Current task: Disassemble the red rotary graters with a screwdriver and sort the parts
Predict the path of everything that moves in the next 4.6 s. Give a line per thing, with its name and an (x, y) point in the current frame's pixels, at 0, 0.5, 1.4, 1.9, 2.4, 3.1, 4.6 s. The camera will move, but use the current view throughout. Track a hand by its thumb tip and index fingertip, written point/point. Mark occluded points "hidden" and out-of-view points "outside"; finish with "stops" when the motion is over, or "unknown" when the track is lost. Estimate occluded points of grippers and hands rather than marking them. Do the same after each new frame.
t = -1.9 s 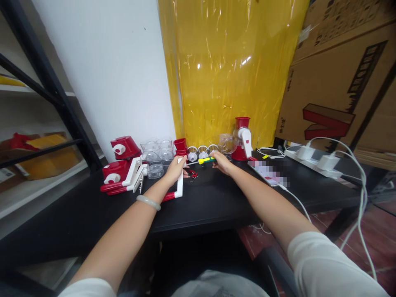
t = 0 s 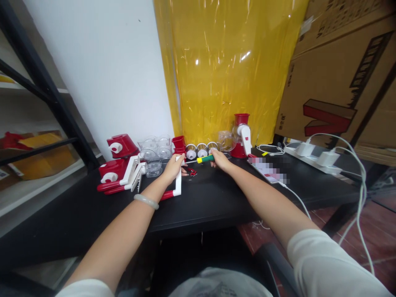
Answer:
left hand: (185, 154)/(184, 158) (185, 154)/(185, 157) (185, 154)/(184, 157) (185, 154)/(184, 157) (186, 153)/(184, 158) (185, 154)/(184, 158) (186, 160)/(181, 166)
right hand: (209, 149)/(210, 157) (209, 153)/(209, 155) (209, 152)/(210, 155) (210, 150)/(209, 157) (209, 153)/(209, 153) (209, 153)/(209, 154) (204, 162)/(207, 161)

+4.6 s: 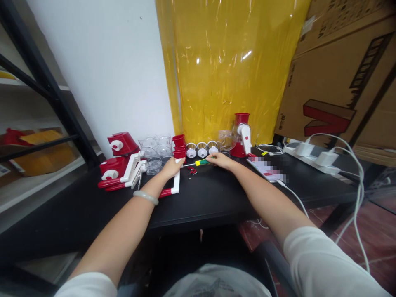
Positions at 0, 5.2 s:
right hand: (204, 160)/(206, 160) (205, 170)/(205, 165)

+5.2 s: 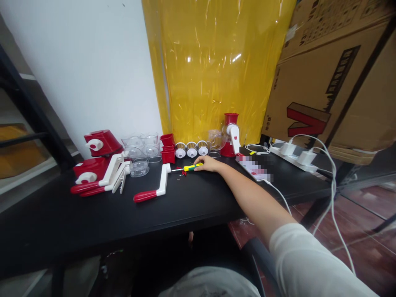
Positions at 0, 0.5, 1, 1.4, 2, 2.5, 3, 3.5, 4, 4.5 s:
green and yellow screwdriver: (187, 168) (187, 168) (186, 168) (187, 164) (186, 159) stops
right hand: (194, 171)/(194, 166) (194, 171)/(193, 166) (193, 170)/(193, 166) (192, 162)/(193, 163) (193, 149)/(196, 156) (193, 153)/(195, 154) (195, 149)/(196, 157) stops

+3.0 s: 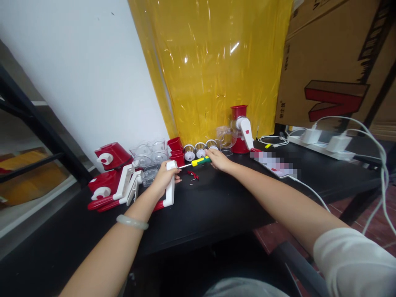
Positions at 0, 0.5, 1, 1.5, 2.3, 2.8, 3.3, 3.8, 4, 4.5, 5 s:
left hand: (180, 171)/(174, 163) (182, 166)/(174, 163) (177, 161)/(176, 164) stops

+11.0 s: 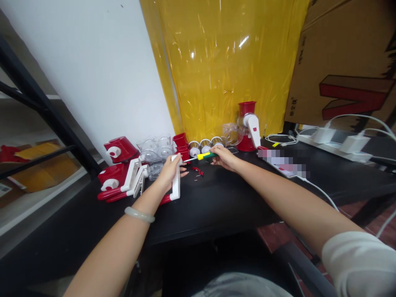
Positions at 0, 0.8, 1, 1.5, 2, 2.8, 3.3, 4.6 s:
green and yellow screwdriver: (201, 156) (202, 155) (203, 155) (205, 153) (204, 152) (206, 146) (203, 149) (203, 149)
right hand: (210, 151)/(212, 150) (211, 147)/(212, 150) (211, 149)/(212, 149) (213, 142)/(215, 144) (210, 141)/(214, 144) (216, 136)/(217, 139) (212, 138)/(215, 141) (213, 138)/(215, 141)

